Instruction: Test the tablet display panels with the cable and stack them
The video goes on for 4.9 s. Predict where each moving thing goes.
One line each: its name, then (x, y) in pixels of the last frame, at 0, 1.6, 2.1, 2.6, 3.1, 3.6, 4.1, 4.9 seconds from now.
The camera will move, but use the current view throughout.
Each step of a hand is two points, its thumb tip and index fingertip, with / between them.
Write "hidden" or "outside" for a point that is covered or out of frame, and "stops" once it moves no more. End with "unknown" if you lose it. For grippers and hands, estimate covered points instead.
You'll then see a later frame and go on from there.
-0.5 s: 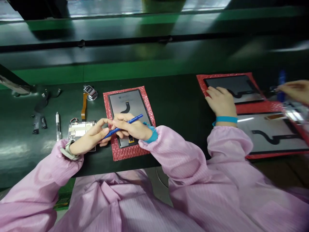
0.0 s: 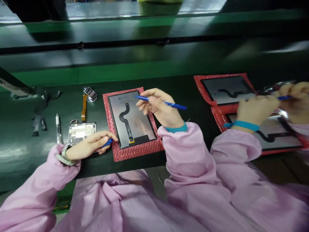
blue marker pen: (162, 102) (137, 149) (123, 169) (50, 97) (62, 107) (67, 111) stops
tablet display panel: (131, 118) (131, 118) (131, 118) (128, 120) (122, 121) stops
red bubble-wrap sleeve: (133, 124) (133, 124) (133, 124) (129, 126) (122, 126) stops
orange flex test cable: (84, 108) (84, 108) (84, 108) (84, 108) (84, 108) (83, 110) (70, 105) (100, 123)
left hand: (107, 138)/(114, 142) (117, 146)/(115, 154) (110, 145)/(113, 143) (55, 111)/(52, 101) (68, 109)/(66, 104) (85, 115)/(77, 99) (78, 106)/(78, 103) (99, 124)/(101, 128)
right hand: (143, 101)/(144, 101) (222, 87)/(221, 96) unknown

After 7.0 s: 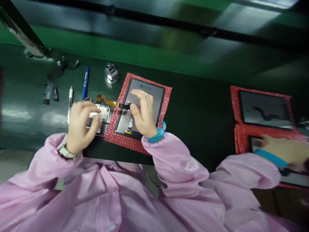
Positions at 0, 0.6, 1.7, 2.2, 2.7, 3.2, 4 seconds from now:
tablet display panel: (140, 109) (141, 111) (144, 106) (108, 102) (106, 98) (117, 101) (120, 102)
left hand: (98, 116)/(102, 112) (102, 132)/(105, 123) (125, 141)/(126, 136) (93, 90)/(106, 91) (84, 98)/(90, 97) (84, 110)/(95, 106) (87, 113)/(106, 109)
right hand: (132, 105)/(128, 95) (151, 95)/(146, 87) (168, 132)/(175, 119) (117, 128)/(121, 115) (127, 125)/(134, 108) (130, 139)/(154, 110) (111, 124)/(106, 112)

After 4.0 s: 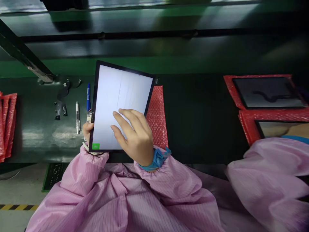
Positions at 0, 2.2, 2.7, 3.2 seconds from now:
right hand: (114, 126)/(109, 117) (169, 183)/(186, 197) unknown

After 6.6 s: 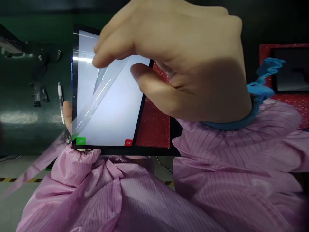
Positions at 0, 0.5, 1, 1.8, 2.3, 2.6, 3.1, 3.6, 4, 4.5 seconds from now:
tablet display panel: (109, 90) (110, 90) (96, 86) (141, 98) (142, 104) (146, 105) (153, 99) (138, 123) (134, 111) (134, 111)
orange flex test cable: hidden hidden hidden (91, 91) (91, 91) (91, 91) (91, 91) (101, 106) hidden hidden
right hand: (130, 67)/(89, 70) (142, 61)/(95, 66) (155, 62)/(140, 56) (135, 45)/(142, 41) (139, 54)/(142, 51) (145, 63)/(146, 56) (159, 76)/(157, 62) (122, 89)/(125, 83) (95, 115)/(105, 117) (104, 111)/(110, 114)

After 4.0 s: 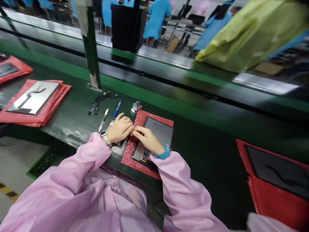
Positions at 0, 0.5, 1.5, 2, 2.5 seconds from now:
tablet display panel: (154, 143) (154, 143) (159, 147) (162, 136) (97, 142)
red bubble-wrap sleeve: (149, 144) (149, 144) (156, 146) (156, 125) (96, 138)
left hand: (133, 126)/(132, 129) (135, 128)/(132, 132) (149, 172)/(149, 146) (151, 164)/(130, 129) (60, 146)/(72, 126)
right hand: (131, 131)/(133, 136) (135, 132)/(138, 136) (170, 125)/(174, 127) unknown

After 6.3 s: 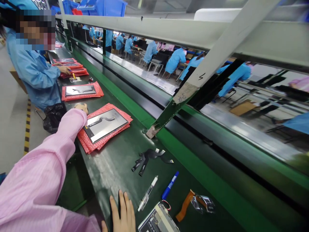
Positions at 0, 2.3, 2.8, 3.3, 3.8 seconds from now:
stack of display panels in red sleeves: (70, 67) (84, 85) (101, 127) outside outside
left hand: (88, 112)/(85, 108) (87, 88)/(75, 104) unknown
right hand: (106, 217)/(110, 196) (102, 213)/(109, 192) (111, 207)/(116, 183) outside outside

